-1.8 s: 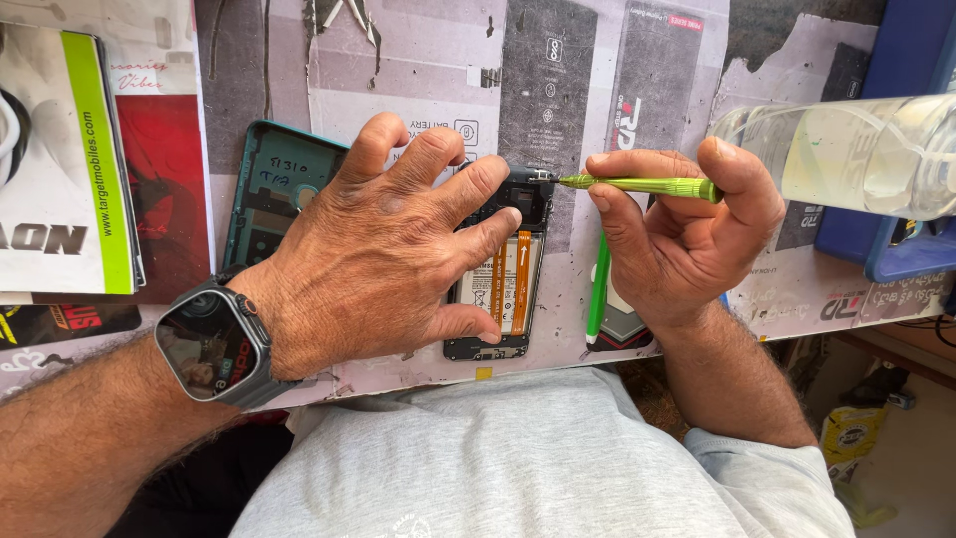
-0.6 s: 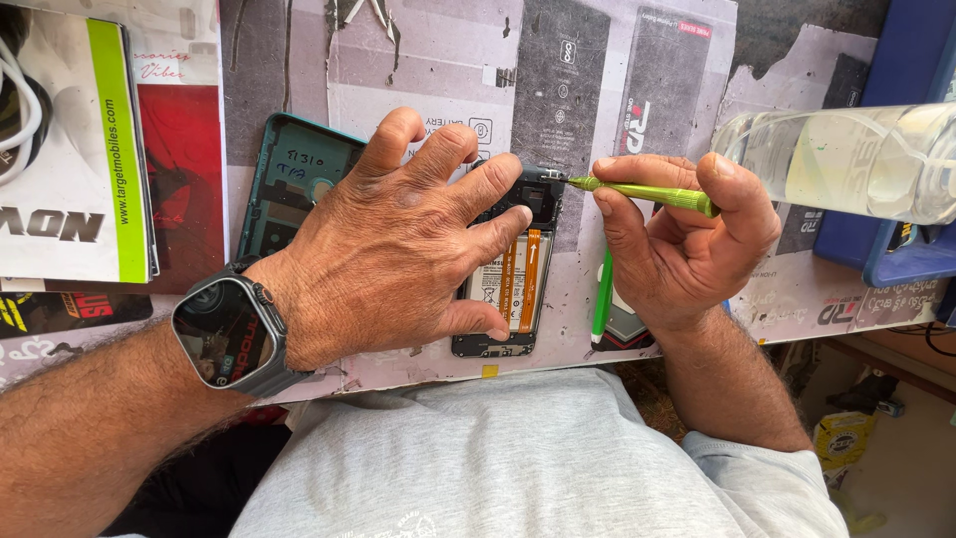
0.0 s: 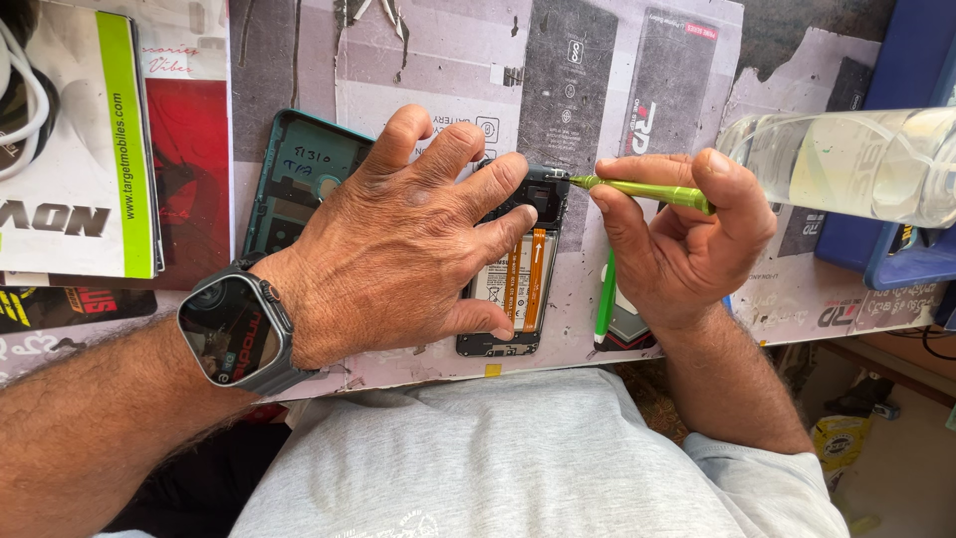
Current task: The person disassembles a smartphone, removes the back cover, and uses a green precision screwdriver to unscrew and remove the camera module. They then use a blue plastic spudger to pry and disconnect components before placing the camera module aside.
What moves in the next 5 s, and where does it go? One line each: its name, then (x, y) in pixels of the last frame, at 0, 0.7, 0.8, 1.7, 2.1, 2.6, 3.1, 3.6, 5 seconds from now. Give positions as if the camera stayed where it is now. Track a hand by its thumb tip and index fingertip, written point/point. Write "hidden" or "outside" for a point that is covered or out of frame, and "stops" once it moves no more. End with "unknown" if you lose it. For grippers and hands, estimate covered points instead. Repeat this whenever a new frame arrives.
green precision screwdriver: (642, 190) (609, 187) (604, 192) (606, 188) (601, 192) (610, 186) (602, 180) hidden (696, 177)
opened smartphone with exposed battery: (514, 263) (515, 263) (511, 265) (526, 264) (529, 267) (537, 267) (534, 264) (541, 263) (565, 280)
left hand: (505, 339)/(521, 210) (500, 342)/(519, 212) (499, 343)/(517, 215) (498, 344)/(521, 213) (496, 345)/(521, 216) (498, 343)/(525, 216) (496, 342)/(523, 215) (501, 346)/(525, 212) (475, 325)/(530, 218)
right hand: (602, 199)/(705, 162) (602, 199)/(633, 172) (589, 208)/(616, 177) (607, 203)/(622, 167) (601, 198)/(621, 164) (594, 205)/(620, 164) (599, 188)/(629, 147) (601, 184)/(637, 148) (652, 206)/(637, 209)

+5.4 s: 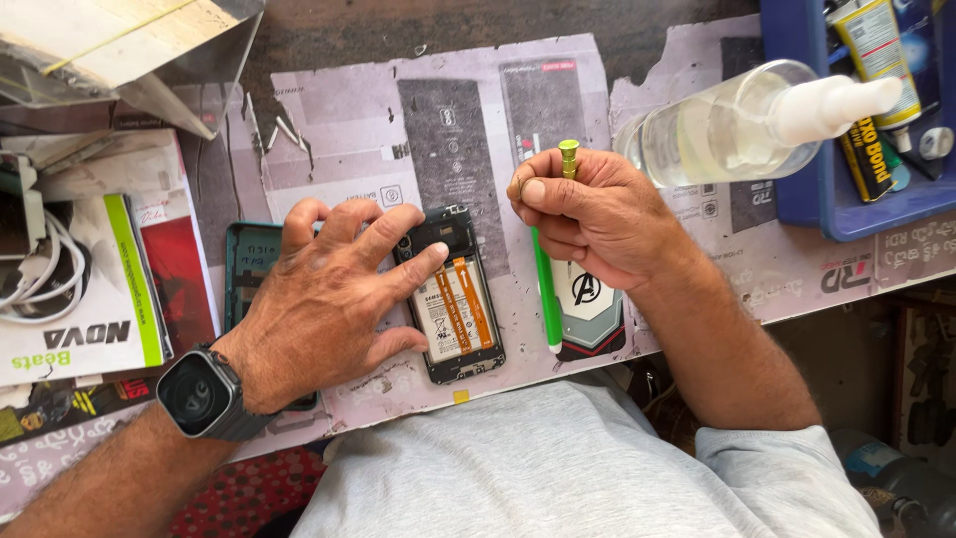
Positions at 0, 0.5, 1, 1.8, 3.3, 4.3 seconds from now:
green precision screwdriver: (569, 161) (589, 176) (534, 250) (345, 300) (381, 232) (410, 243)
left hand: (421, 353)/(439, 255) (422, 353)/(440, 257) (417, 352)/(438, 256) (274, 241)/(277, 224) (336, 291)/(325, 275) (357, 298)/(330, 256)
right hand: (537, 181)/(523, 193) (573, 134)/(579, 164) (494, 269)/(494, 270) (366, 301)/(348, 271) (401, 227)/(403, 181) (438, 246)/(428, 190)

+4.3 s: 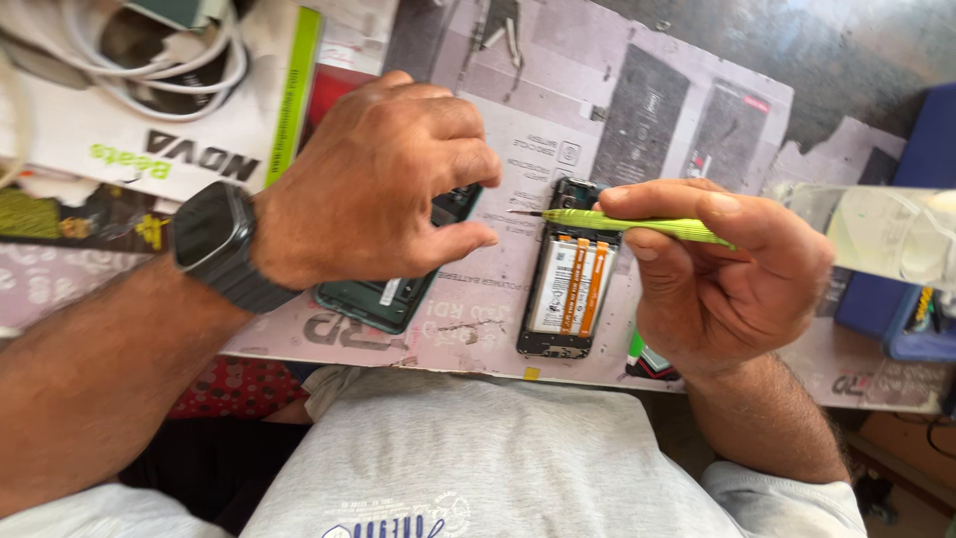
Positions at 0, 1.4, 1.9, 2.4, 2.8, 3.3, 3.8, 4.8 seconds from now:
green precision screwdriver: (635, 224) (645, 247) (634, 250) (631, 249) (613, 248) (590, 259) (585, 266) (598, 251)
left hand: (486, 243)/(487, 186) (515, 323)/(551, 191) (509, 319)/(547, 198) (507, 322)/(547, 198) (506, 316)/(551, 195) (508, 398)/(531, 284) (515, 399)/(533, 295) (532, 338)/(536, 291)
right hand: (653, 239)/(723, 186) (656, 267)/(705, 225) (643, 263)/(688, 227) (639, 266)/(682, 227) (605, 280)/(651, 236) (608, 277)/(621, 246) (601, 284)/(610, 261) (613, 271)/(627, 237)

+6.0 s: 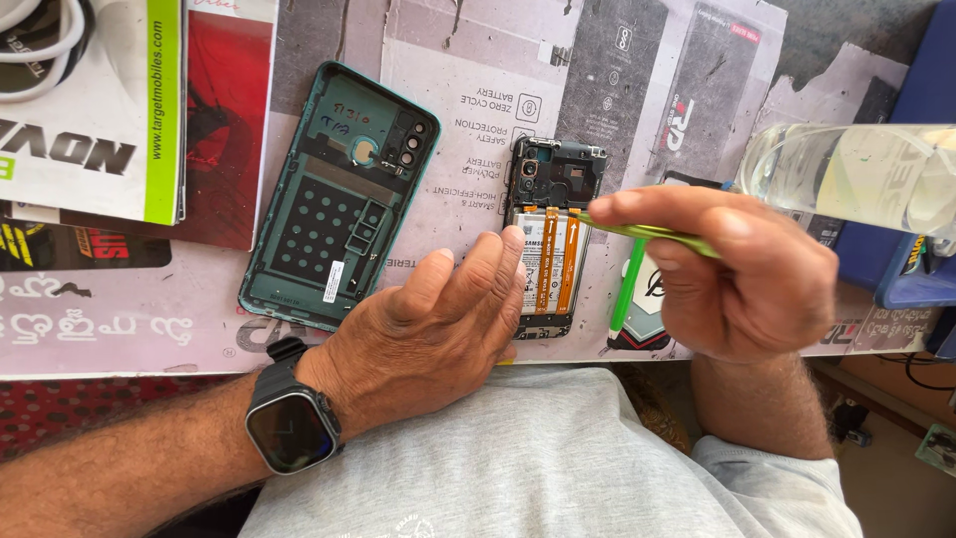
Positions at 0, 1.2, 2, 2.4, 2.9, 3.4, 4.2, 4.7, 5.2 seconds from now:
green precision screwdriver: (642, 230) (747, 181) (775, 202) (770, 206) (775, 209) (776, 214) (769, 219) (740, 246) (708, 248)
left hand: (509, 327)/(504, 259) (572, 152)/(582, 138) (593, 194)/(609, 153) (597, 205)/(605, 178) (604, 198)/(601, 193) (610, 195)/(603, 196) (608, 198)/(596, 193) (542, 180)/(571, 157) (533, 190)/(554, 166)
right hand: (671, 244)/(720, 199) (769, 192)/(855, 128) (775, 216)/(869, 154) (777, 220)/(872, 156) (777, 223)/(878, 157) (782, 225)/(884, 160) (758, 233)/(874, 175) (738, 255)/(809, 211) (697, 256)/(777, 221)

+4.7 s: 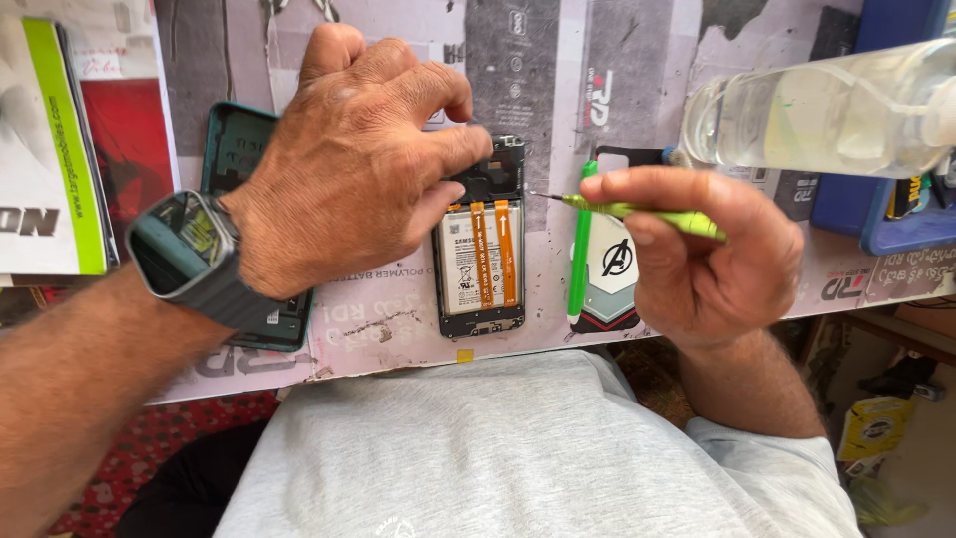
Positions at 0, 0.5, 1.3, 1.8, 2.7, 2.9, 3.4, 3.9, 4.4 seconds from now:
green precision screwdriver: (635, 212) (598, 219) (597, 214) (571, 216) (569, 213) (564, 211) (570, 205) (571, 211) (575, 214)
left hand: (459, 179)/(477, 152) (456, 190)/(470, 164) (455, 191)/(471, 159) (451, 204)/(470, 164) stops
right hand: (643, 221)/(683, 167) (602, 229)/(638, 183) (600, 223)/(628, 169) (566, 231)/(589, 190) (569, 233)/(590, 192) (574, 230)/(587, 197) (571, 226)/(599, 182) (582, 236)/(599, 195) (578, 222)/(594, 191)

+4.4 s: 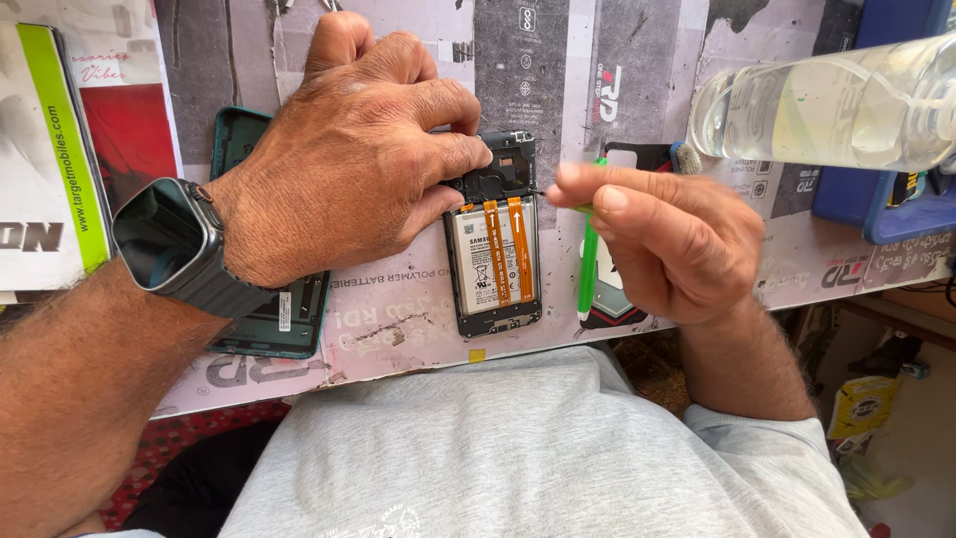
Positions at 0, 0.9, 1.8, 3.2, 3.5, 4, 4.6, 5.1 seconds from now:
green precision screwdriver: (586, 209) (569, 201) (566, 206) (649, 215) (634, 156) (523, 145) (586, 223) (574, 224)
opened smartphone with exposed battery: (493, 238) (496, 237) (491, 239) (500, 227) (503, 236) (492, 243) (521, 271) (509, 253)
left hand: (462, 201)/(483, 156) (462, 202)/(486, 156) (458, 203)/(484, 155) (457, 245)/(504, 139) (456, 291)/(502, 144) (477, 332)/(472, 224) (516, 242)/(513, 187) (508, 228)/(508, 195)
right hand: (588, 217)/(605, 187) (560, 221)/(587, 182) (609, 243)/(589, 207) (653, 217)/(661, 189) (612, 182)/(613, 155) (505, 218)/(527, 129) (528, 276)/(532, 230) (520, 270)/(513, 240)

